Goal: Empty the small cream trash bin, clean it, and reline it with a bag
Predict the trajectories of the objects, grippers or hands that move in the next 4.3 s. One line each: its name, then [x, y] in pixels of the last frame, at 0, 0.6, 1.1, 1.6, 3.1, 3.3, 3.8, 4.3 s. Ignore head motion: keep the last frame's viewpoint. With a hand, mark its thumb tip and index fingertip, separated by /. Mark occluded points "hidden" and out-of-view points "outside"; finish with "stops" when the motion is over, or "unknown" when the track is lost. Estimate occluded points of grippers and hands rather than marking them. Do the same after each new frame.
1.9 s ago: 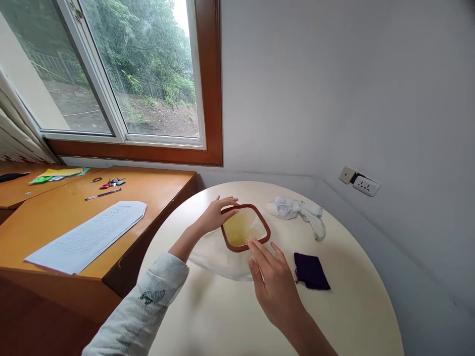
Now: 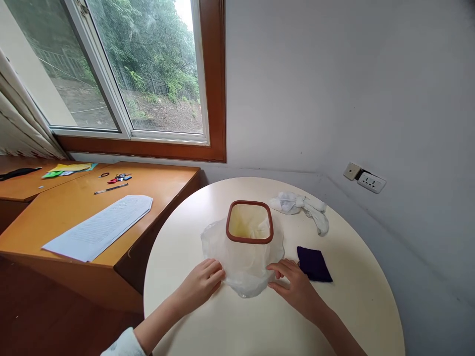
small cream trash bin: [249, 237] [249, 237] [249, 237] [249, 240] [253, 237] [252, 237] [271, 235] [304, 231]
brown square bin rim: [249, 222] [249, 222] [249, 222] [249, 221] [252, 219] [252, 219] [271, 216] [306, 212]
translucent white bin liner: [243, 257] [244, 258] [248, 258] [249, 263] [254, 258] [254, 258] [271, 253] [301, 248]
dark purple cloth: [314, 264] [314, 264] [314, 264] [314, 264] [314, 264] [316, 259] [327, 263] [353, 282]
left hand: [219, 275]/[222, 282] [209, 291]/[216, 290] [219, 218]/[224, 209] [227, 236]/[234, 232] [235, 237]/[236, 224] [240, 241]/[241, 239] [262, 233]/[259, 239] [302, 228]/[300, 232]
right hand: [274, 282]/[269, 274] [284, 281]/[279, 287] [274, 220]/[272, 209] [267, 236]/[262, 224] [319, 255]/[316, 251] [315, 273]/[308, 255] [335, 277]/[321, 262] [362, 299]/[347, 282]

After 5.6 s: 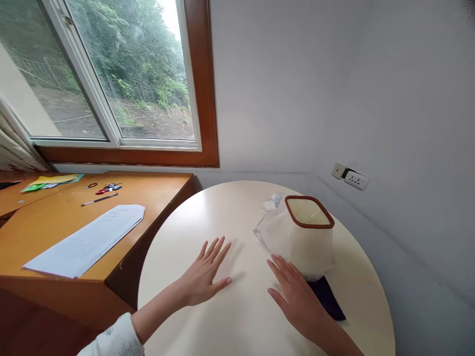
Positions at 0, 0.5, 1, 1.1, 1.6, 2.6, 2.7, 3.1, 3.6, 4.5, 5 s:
small cream trash bin: [306, 235] [306, 235] [306, 235] [306, 235] [306, 235] [306, 235] [306, 235] [306, 235] [306, 235] [305, 237] [290, 243]
brown square bin rim: [309, 212] [309, 212] [309, 212] [309, 212] [309, 212] [309, 212] [309, 212] [309, 212] [309, 212] [308, 211] [288, 215]
translucent white bin liner: [297, 243] [297, 243] [297, 243] [297, 243] [297, 243] [297, 243] [297, 243] [297, 243] [297, 243] [296, 245] [284, 257]
left hand: [231, 279]/[233, 243] [217, 302]/[222, 266] unknown
right hand: [273, 288]/[267, 263] [248, 294]/[245, 268] stops

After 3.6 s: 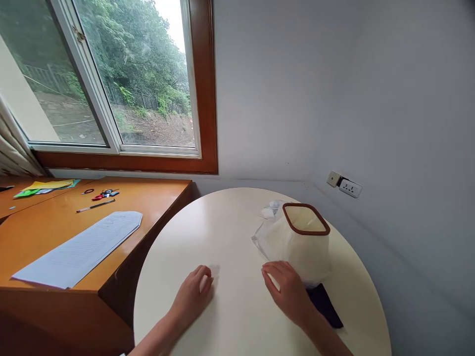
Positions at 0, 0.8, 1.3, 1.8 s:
small cream trash bin: [304, 242] [303, 245] [288, 251] [245, 257]
brown square bin rim: [306, 219] [305, 219] [287, 222] [246, 236]
translucent white bin liner: [295, 248] [295, 253] [283, 265] [247, 289]
left hand: [211, 277]/[211, 282] [225, 242]/[220, 251] [234, 245]/[230, 230] unknown
right hand: [267, 273]/[260, 275] [307, 235]/[301, 234] [289, 236]/[285, 235] [251, 260]/[246, 259]

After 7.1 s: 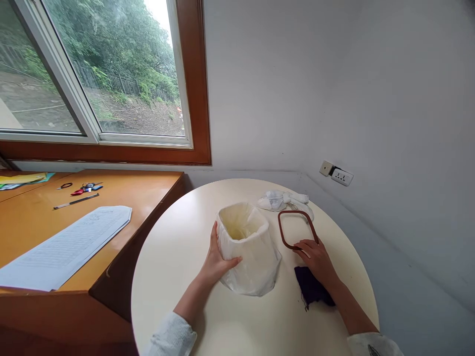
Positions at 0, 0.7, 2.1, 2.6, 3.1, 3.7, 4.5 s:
brown square bin rim: [298, 229] [296, 233] [295, 240] stops
translucent white bin liner: [249, 252] [249, 250] [239, 255] [241, 258] [239, 223] [243, 222] [255, 218]
left hand: [240, 258]/[215, 222] [239, 253]/[214, 222] [204, 230]/[197, 218] [218, 246]/[211, 246] [200, 199]/[200, 198] [172, 228]/[175, 224] [193, 194]/[189, 193]
right hand: [298, 249]/[295, 247] [296, 251]/[293, 251] [290, 234]/[288, 242] [263, 238]/[264, 234] [280, 197]/[283, 202] [313, 217]/[311, 210] [308, 189]/[308, 194]

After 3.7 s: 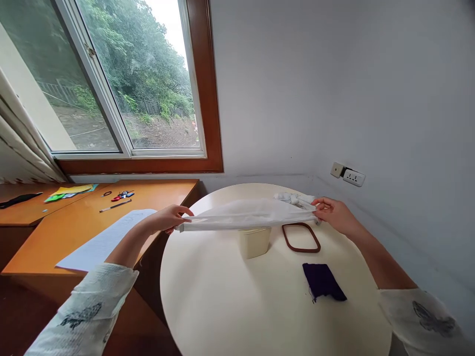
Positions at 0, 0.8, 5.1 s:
translucent white bin liner: [249, 215] [256, 209] [237, 248]
left hand: [192, 221]/[194, 219] [208, 192]/[205, 192] [226, 209]/[225, 203]
right hand: [314, 212]/[313, 207] [306, 186]/[306, 190] [224, 227]/[220, 230]

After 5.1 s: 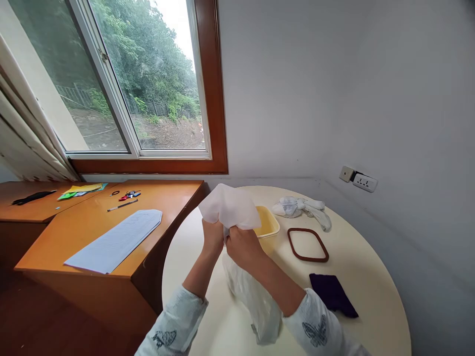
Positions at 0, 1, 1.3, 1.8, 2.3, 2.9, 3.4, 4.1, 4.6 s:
translucent white bin liner: [241, 257] [235, 281] [237, 283] [236, 283] [228, 284] [215, 268] [211, 245] [209, 239] [209, 237]
left hand: [230, 214]/[229, 208] [230, 210]/[232, 203] [223, 207]/[232, 199] [224, 208]/[222, 211] [214, 203]/[208, 213] [213, 214]/[204, 212] [218, 215]/[215, 209] [223, 216]/[216, 206] [219, 257]/[223, 237]
right hand: [228, 233]/[224, 236] [227, 211]/[224, 198] [226, 216]/[224, 197] [225, 228]/[225, 202] [217, 231]/[224, 207] [221, 254]/[224, 228] [233, 277]/[233, 256] [240, 291]/[236, 272] [241, 290]/[238, 272]

